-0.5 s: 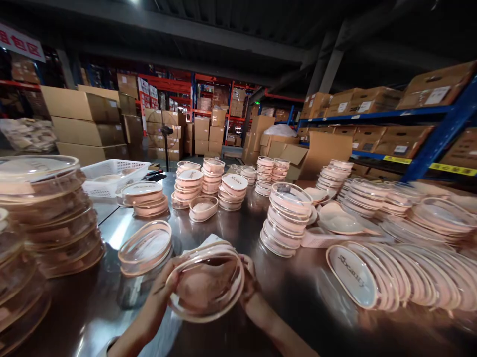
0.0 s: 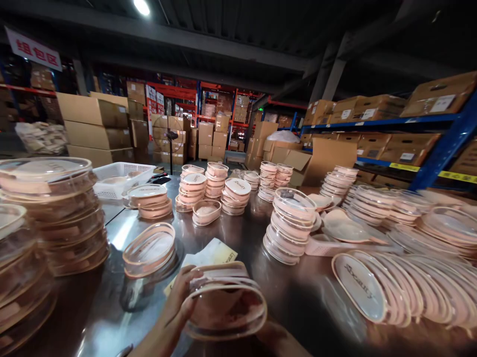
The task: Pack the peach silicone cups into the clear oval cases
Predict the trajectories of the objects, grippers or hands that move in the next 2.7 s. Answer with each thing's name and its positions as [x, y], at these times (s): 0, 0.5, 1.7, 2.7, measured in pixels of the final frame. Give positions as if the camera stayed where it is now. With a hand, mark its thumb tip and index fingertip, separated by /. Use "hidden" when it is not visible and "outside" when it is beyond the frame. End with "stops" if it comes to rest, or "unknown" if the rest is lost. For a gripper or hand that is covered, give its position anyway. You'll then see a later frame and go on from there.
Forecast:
clear oval case with peach trim: [224, 302] [212, 287] [140, 240] [140, 240]
peach silicone cup pair: [222, 308] [215, 285] [213, 302] [196, 302]
left hand: [192, 292]/[202, 277] [182, 260]/[186, 265] [191, 287]/[198, 268] [183, 265]/[207, 272]

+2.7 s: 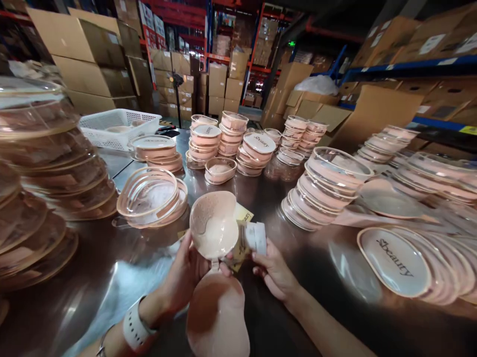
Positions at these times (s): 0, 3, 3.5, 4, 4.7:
clear oval case with peach trim: [148, 194] [148, 194] [147, 194] [141, 198] [121, 197]
peach silicone cup pair: [215, 268] [249, 248] [252, 258] [257, 252] [264, 243]
left hand: [199, 229]/[226, 236] [229, 283]/[215, 249] [186, 223]/[185, 203] [169, 212]/[173, 201] [136, 203]/[143, 191]
right hand: [248, 253]/[252, 235] [265, 266]/[259, 234] [272, 259]/[243, 250] unknown

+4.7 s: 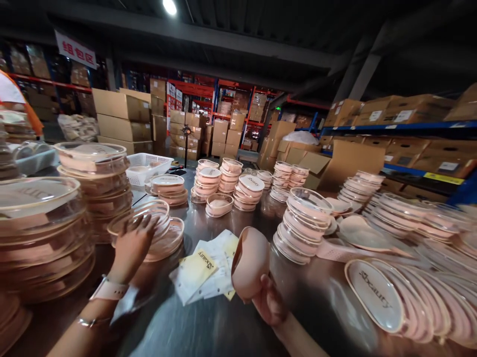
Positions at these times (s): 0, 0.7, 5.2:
clear oval case with peach trim: [139, 222] [217, 292] [3, 167]
clear oval case with peach trim: [161, 240] [161, 240] [192, 236]
peach silicone cup pair: [250, 263] [223, 302] outside
left hand: [152, 227]/[157, 218] [200, 314]/[213, 279] [171, 240]/[180, 231]
right hand: [263, 273]/[252, 252] [233, 328]/[234, 279] unknown

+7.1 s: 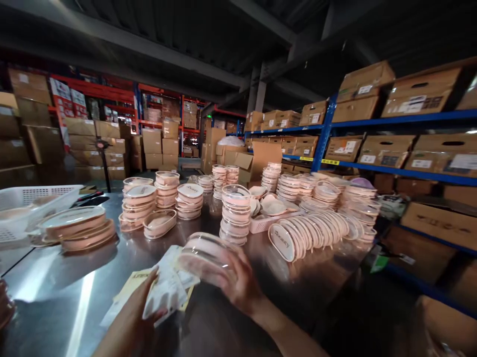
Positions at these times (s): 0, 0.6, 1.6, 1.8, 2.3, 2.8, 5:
clear oval case with peach trim: [206, 260] [265, 243] stops
clear oval case with peach trim: [160, 223] [160, 223] [157, 221] [159, 229] [165, 267] [145, 269] [139, 271]
peach silicone cup pair: [160, 224] [160, 224] [156, 222] [160, 229] [167, 268] [146, 272] hidden
pile of white and yellow packets: [155, 288] [162, 279] [106, 292] [67, 311] [62, 319] stops
left hand: [158, 303]/[157, 271] [156, 319]/[169, 295] [138, 300]/[142, 282] [125, 295]/[136, 277] [147, 283]/[141, 260] [153, 291]/[165, 274] [151, 289]/[145, 264]
right hand: [220, 276]/[221, 251] [244, 260]/[246, 240] [158, 238]/[157, 222] [162, 240]/[162, 230] [198, 248]/[193, 251] [167, 277]/[168, 285] unknown

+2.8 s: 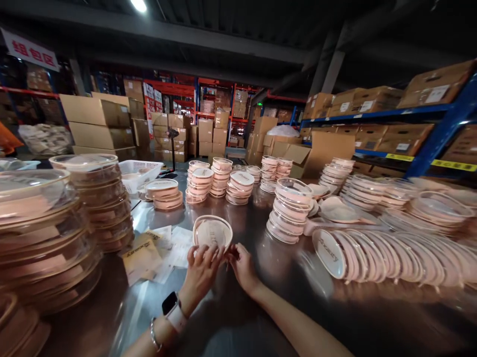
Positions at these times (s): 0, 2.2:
left hand: [215, 257]/[224, 247] [214, 256]/[209, 234]

